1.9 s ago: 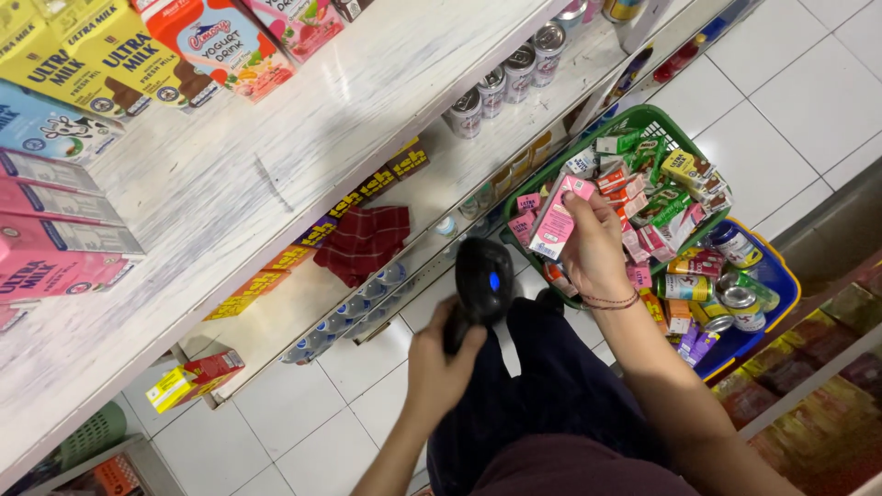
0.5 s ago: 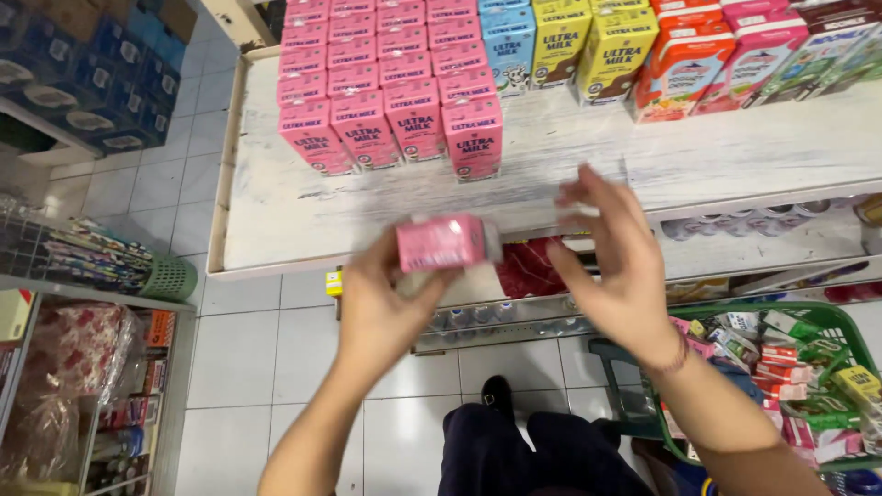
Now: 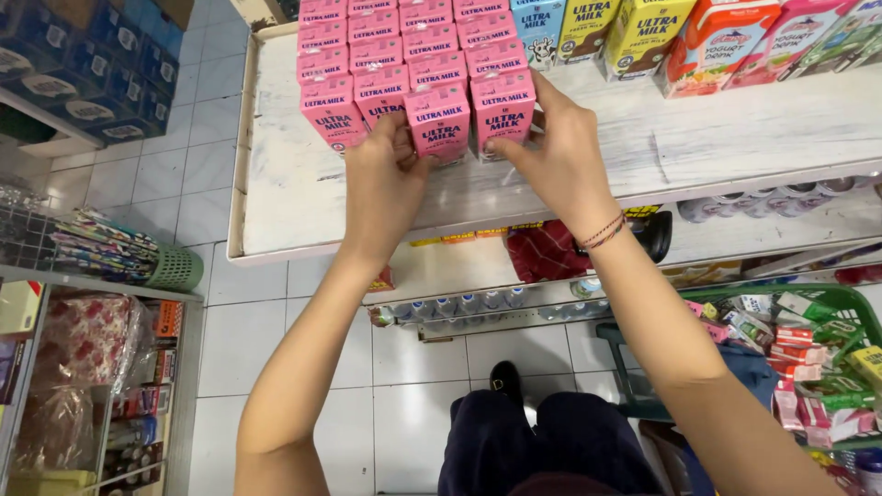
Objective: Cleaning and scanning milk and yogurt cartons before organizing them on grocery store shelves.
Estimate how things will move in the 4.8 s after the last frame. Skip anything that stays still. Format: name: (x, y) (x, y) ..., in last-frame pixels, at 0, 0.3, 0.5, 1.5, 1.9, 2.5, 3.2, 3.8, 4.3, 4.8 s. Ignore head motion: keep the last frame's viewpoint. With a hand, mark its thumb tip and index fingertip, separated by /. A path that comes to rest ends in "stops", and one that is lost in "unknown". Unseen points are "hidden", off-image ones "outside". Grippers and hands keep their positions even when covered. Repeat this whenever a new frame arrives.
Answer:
black barcode scanner: (639, 238) (639, 238) (639, 238) (639, 238) (639, 238) (639, 238) (684, 244) (705, 351) (644, 238) (625, 242)
pink Ultra Milk carton: (440, 121) (442, 121) (435, 120) hidden hidden hidden hidden (454, 135) stops
pink Ultra Milk carton: hidden hidden hidden (706, 335) (683, 338) (722, 334) (786, 313) (764, 299) (743, 308) (709, 296)
left hand: (434, 154)/(420, 121) (430, 152)/(413, 92) (428, 152)/(411, 102) (662, 362)/(664, 335) (660, 349)/(651, 337) (702, 314)/(699, 307) (676, 275)/(654, 255) (703, 397)/(686, 370) (620, 267)/(626, 226) (669, 281)/(670, 257)
right hand: (492, 142)/(516, 61) (488, 141)/(504, 69) (483, 142)/(505, 71) (712, 359)/(720, 334) (684, 362)/(700, 334) (715, 339)/(723, 318) (796, 316)/(777, 305) (772, 300)/(767, 287) (767, 305)/(750, 292) (709, 309)/(730, 271)

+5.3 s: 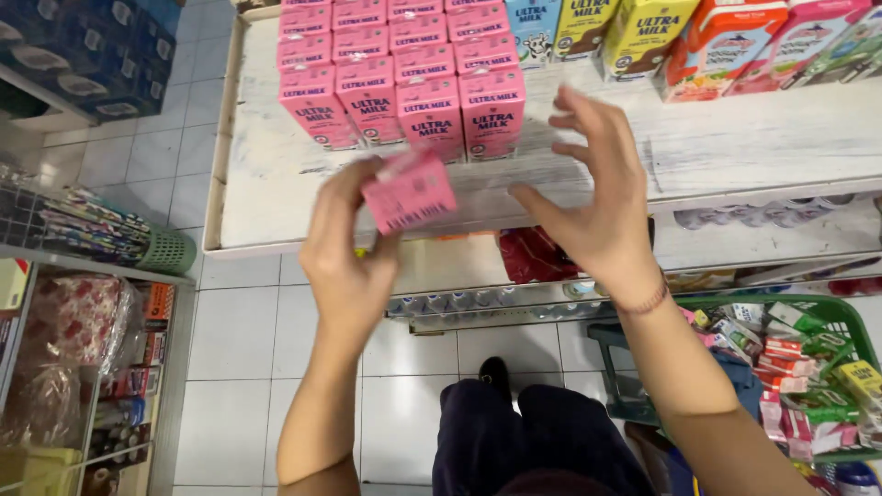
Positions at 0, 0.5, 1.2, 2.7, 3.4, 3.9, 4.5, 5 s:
pink Ultra Milk carton: (409, 192) (374, 129) (366, 137) stops
pink Ultra Milk carton: hidden hidden hidden (750, 396) (257, 141) (289, 118) (280, 122) (312, 111)
left hand: (395, 217)/(383, 166) (371, 156)/(354, 118) (464, 261)/(442, 253) (730, 400)/(737, 382) (285, 175)/(257, 131) (288, 149)/(274, 117) (279, 142)/(241, 84) (317, 170)/(271, 115)
right hand: (520, 192)/(561, 100) (485, 144)/(513, 46) (568, 299)/(576, 274) (763, 404)/(777, 375) (510, 165)/(544, 87) (456, 129)/(500, 65) (374, 120)/(361, 81) (395, 138)/(387, 81)

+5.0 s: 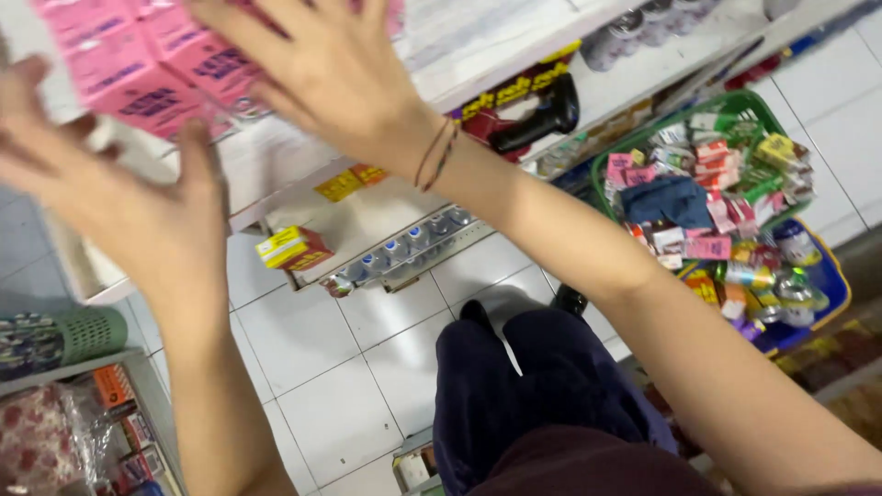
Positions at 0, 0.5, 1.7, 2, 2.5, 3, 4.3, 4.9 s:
pink Ultra Milk carton: hidden hidden (646, 259) (654, 240) (587, 247) (316, 89) (306, 56) (306, 56)
pink Ultra Milk carton: (707, 248) (707, 248) (698, 257) (711, 255) (668, 237) (609, 236) (396, 215) (208, 111)
left hand: (186, 164)/(83, 111) (582, 253)/(575, 219) (650, 262)/(644, 264) (665, 252)/(653, 239) (616, 271)/(592, 231) (354, 118)/(274, 73) (372, 237)/(326, 188) (223, 122)/(148, 75)
right hand: (260, 89)/(211, 14) (612, 232)/(628, 206) (695, 259)/(706, 259) (712, 250)/(712, 248) (677, 222)/(651, 222) (618, 218)/(579, 213) (473, 169)/(476, 32) (314, 80)/outside

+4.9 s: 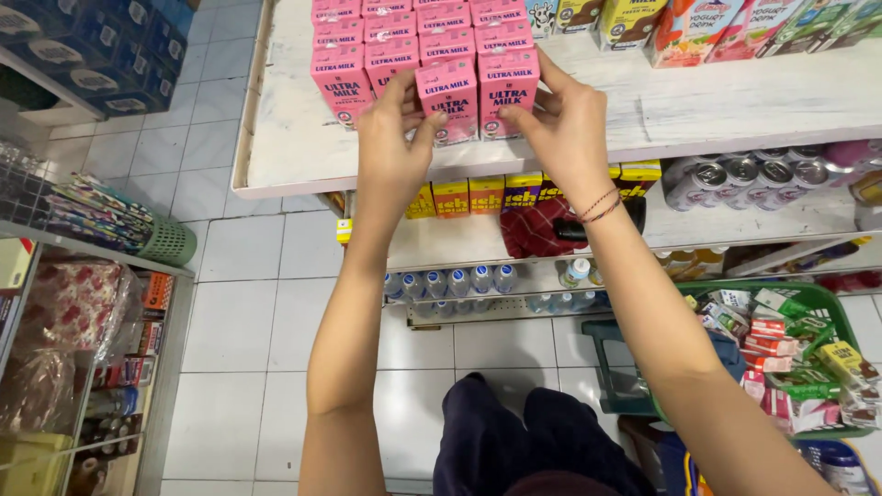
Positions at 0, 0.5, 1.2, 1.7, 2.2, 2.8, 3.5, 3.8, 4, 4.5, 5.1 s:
blue cloth: (725, 355) (725, 355) (725, 355) (733, 379) (673, 382) (728, 360) outside outside outside (857, 395) (708, 409)
pink Ultra Milk carton: (448, 101) (449, 100) hidden hidden hidden hidden hidden hidden hidden (473, 121) (473, 121)
pink Ultra Milk carton: hidden hidden hidden hidden (773, 369) (854, 405) outside outside outside (829, 472) (799, 377)
left hand: (441, 112)/(419, 68) (452, 118)/(451, 77) (679, 362)/(683, 342) (755, 400)/(741, 352) (683, 385)/(671, 376) (764, 370)/(740, 346) outside outside outside outside (743, 438)/(751, 410)
right hand: (508, 112)/(526, 42) (507, 114)/(549, 43) (737, 424)/(764, 393) (797, 441)/(818, 422) (766, 394)/(796, 371) (872, 405)/(847, 374) outside outside outside/(874, 395) (815, 450)/(797, 416) (827, 391)/(778, 342)

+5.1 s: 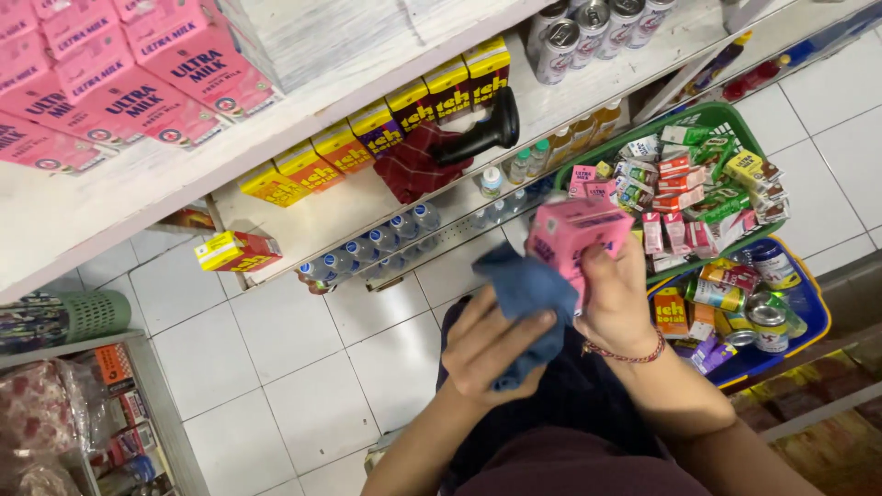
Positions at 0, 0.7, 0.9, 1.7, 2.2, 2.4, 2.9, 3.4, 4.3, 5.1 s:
blue cloth: (526, 303) (365, 244) (372, 258) (367, 258) (372, 242) (391, 274) (330, 194) (329, 216) stops
red checked cloth: (418, 164) (418, 164) (418, 164) (418, 164) (418, 164) (418, 164) (418, 164) (421, 163) (413, 280) (340, 273)
pink Ultra Milk carton: (579, 242) (439, 257) (459, 242) (470, 251) (447, 257) (458, 254) (503, 223) (491, 248) (450, 214) (453, 240)
left hand: (537, 328)/(528, 301) (435, 286)/(399, 240) (442, 308)/(424, 268) (418, 299)/(404, 272) (427, 286)/(389, 236) (428, 280)/(418, 262) (367, 203)/(335, 185) (416, 172)/(384, 165) (452, 340)/(439, 285) (413, 308)/(374, 238)
right hand: (594, 251)/(562, 212) (450, 287)/(445, 238) (480, 259)/(450, 246) (489, 242)/(459, 235) (418, 301)/(466, 203) (418, 288)/(470, 211) (483, 236)/(493, 202) (507, 250)/(486, 236) (462, 222)/(457, 174) (406, 299)/(399, 260)

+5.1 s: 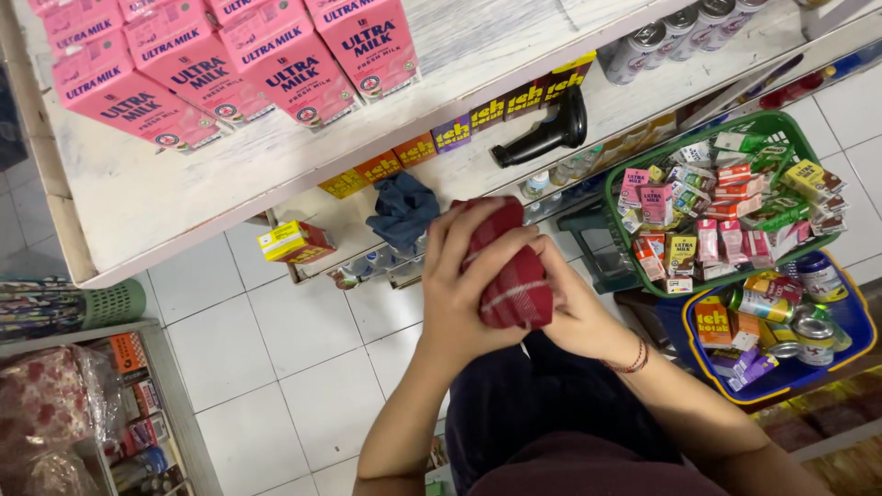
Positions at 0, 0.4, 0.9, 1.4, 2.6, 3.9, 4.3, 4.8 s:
red checked cloth: (504, 266) (524, 303) (538, 321) (530, 304) (451, 180) stops
pink Ultra Milk carton: (570, 238) (569, 251) (529, 235) (588, 281) (693, 130) (694, 157) (671, 167) (533, 223)
left hand: (553, 304)/(526, 232) (573, 323)/(520, 277) (586, 344)/(546, 298) (567, 304)/(521, 260) (549, 163)/(545, 118) (547, 171)/(536, 139) (549, 155)/(539, 119) (508, 252)/(490, 201)
right hand: (519, 296)/(514, 256) (596, 261)/(557, 225) (571, 269)/(515, 214) (590, 311)/(569, 238) (709, 120)/(698, 104) (716, 140)/(679, 136) (690, 180)/(685, 130) (545, 246)/(570, 160)

